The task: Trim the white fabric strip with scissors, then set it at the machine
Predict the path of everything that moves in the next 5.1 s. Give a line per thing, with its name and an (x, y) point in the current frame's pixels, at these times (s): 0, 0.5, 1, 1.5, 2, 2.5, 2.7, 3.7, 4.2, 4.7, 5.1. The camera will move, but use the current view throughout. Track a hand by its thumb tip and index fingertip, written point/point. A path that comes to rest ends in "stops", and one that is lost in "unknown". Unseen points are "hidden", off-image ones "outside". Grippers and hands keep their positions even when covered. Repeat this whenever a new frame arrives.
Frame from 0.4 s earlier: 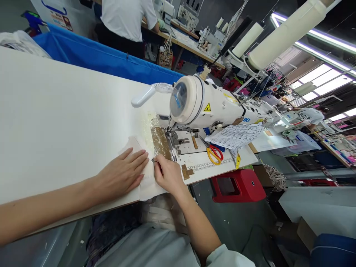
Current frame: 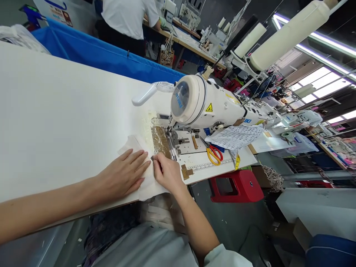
white fabric strip: (146, 172) (145, 167) (136, 146) (139, 147) (137, 149) (139, 150) (139, 145) (136, 147) stops
small metal thread snips: (152, 158) (156, 163) (151, 156) (159, 166) (157, 164) (161, 171) (158, 167) (161, 166) (152, 161) (160, 162) (157, 165)
left hand: (143, 175)/(149, 163) (142, 167)/(146, 158) (142, 172)/(147, 161) (142, 171)/(147, 161) (146, 181)/(153, 169) (145, 179)/(153, 171) (144, 172)/(150, 165) (143, 175)/(150, 167) (144, 179)/(151, 168) (144, 181)/(150, 167) (145, 186)/(152, 169)
right hand: (155, 161)/(152, 160) (160, 167)/(158, 169) (153, 158)/(151, 157) (161, 168)/(159, 170) (161, 167)/(157, 167) (164, 173)/(163, 175) (161, 170)/(159, 170) (164, 168)/(161, 169) (156, 164)/(153, 163) (163, 165)/(160, 166) (159, 168)/(156, 167)

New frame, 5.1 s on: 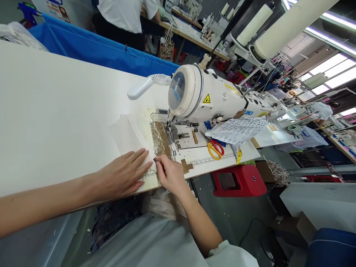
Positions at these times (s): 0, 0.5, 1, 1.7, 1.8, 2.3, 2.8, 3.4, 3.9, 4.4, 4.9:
white fabric strip: (133, 142) (136, 142) (134, 139) (134, 142) (135, 142) (135, 140) (130, 135) (134, 136) (132, 133) (132, 130) (135, 132)
small metal thread snips: (155, 159) (163, 169) (154, 158) (161, 164) (160, 163) (159, 166) (158, 162) (156, 158) (159, 163) (153, 157) (162, 169)
left hand: (144, 180)/(151, 164) (143, 174)/(150, 162) (143, 176)/(151, 163) (143, 175)/(150, 164) (144, 176)/(152, 165) (145, 182)/(155, 171) (143, 171)/(151, 161) (145, 175)/(153, 164) (143, 170)/(150, 159) (145, 175)/(151, 163) (144, 173)/(151, 163)
right hand: (157, 162)/(155, 162) (166, 171)/(164, 174) (157, 161)/(154, 160) (165, 168)/(162, 168) (164, 167)/(161, 166) (162, 169)/(158, 169) (162, 168)/(160, 170) (157, 162)/(155, 162) (162, 167)/(160, 169) (155, 161)/(154, 161) (165, 171)/(163, 175)

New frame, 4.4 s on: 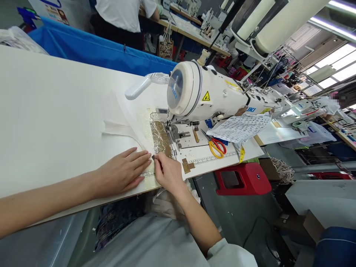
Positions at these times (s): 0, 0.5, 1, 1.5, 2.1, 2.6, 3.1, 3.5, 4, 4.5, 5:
white fabric strip: (131, 131) (134, 132) (133, 128) (135, 131) (137, 134) (138, 135) (140, 135) (139, 136) (140, 138) (141, 141) (142, 141)
small metal thread snips: (154, 157) (163, 168) (158, 162) (164, 170) (158, 164) (164, 171) (157, 159) (156, 158) (156, 159) (160, 165) (166, 176)
left hand: (145, 175)/(152, 163) (145, 173)/(152, 163) (146, 179)/(155, 168) (146, 177)/(155, 168) (148, 183)/(156, 172) (148, 180)/(156, 170) (148, 177)/(156, 167) (147, 176)/(154, 167) (147, 174)/(154, 166) (147, 180)/(157, 169) (147, 180)/(156, 170)
right hand: (156, 160)/(154, 161) (166, 171)/(164, 174) (161, 165)/(158, 165) (168, 173)/(166, 176) (161, 168)/(159, 168) (166, 173)/(165, 176) (161, 163)/(159, 162) (159, 162)/(157, 161) (159, 164)/(157, 166) (164, 168)/(161, 167) (167, 178)/(166, 181)

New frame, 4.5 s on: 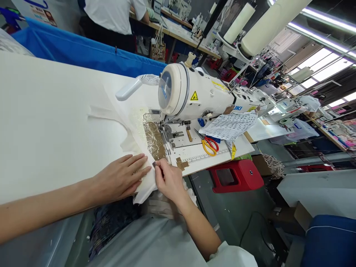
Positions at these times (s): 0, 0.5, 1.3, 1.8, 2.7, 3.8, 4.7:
white fabric strip: (135, 141) (136, 142) (132, 135) (131, 135) (132, 136) (125, 125) (129, 131)
small metal thread snips: (154, 164) (160, 175) (152, 158) (156, 163) (159, 169) (157, 165) (161, 170)
left hand: (141, 180)/(151, 168) (142, 179)/(150, 170) (141, 175)/(150, 165) (141, 172)/(149, 165) (140, 172)/(149, 166) (135, 169)/(146, 161) (137, 174)/(149, 165)
right hand: (158, 167)/(155, 166) (162, 176)/(160, 179) (154, 162)/(152, 161) (159, 168)/(158, 169) (161, 172)/(159, 173) (161, 166)/(158, 167) (164, 174)/(163, 176)

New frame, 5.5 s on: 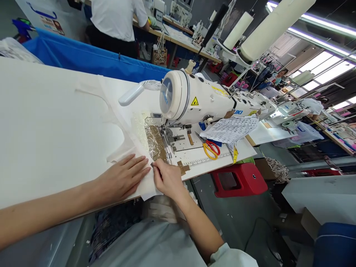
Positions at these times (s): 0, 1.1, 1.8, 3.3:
small metal thread snips: (152, 165) (154, 168) (156, 169) (162, 177)
left hand: (141, 180)/(150, 170) (144, 185)/(153, 174) (144, 185)/(154, 176) (147, 188)/(159, 180)
right hand: (155, 168)/(152, 167) (157, 172)/(156, 174) (159, 172)/(156, 172) (166, 179)/(164, 182)

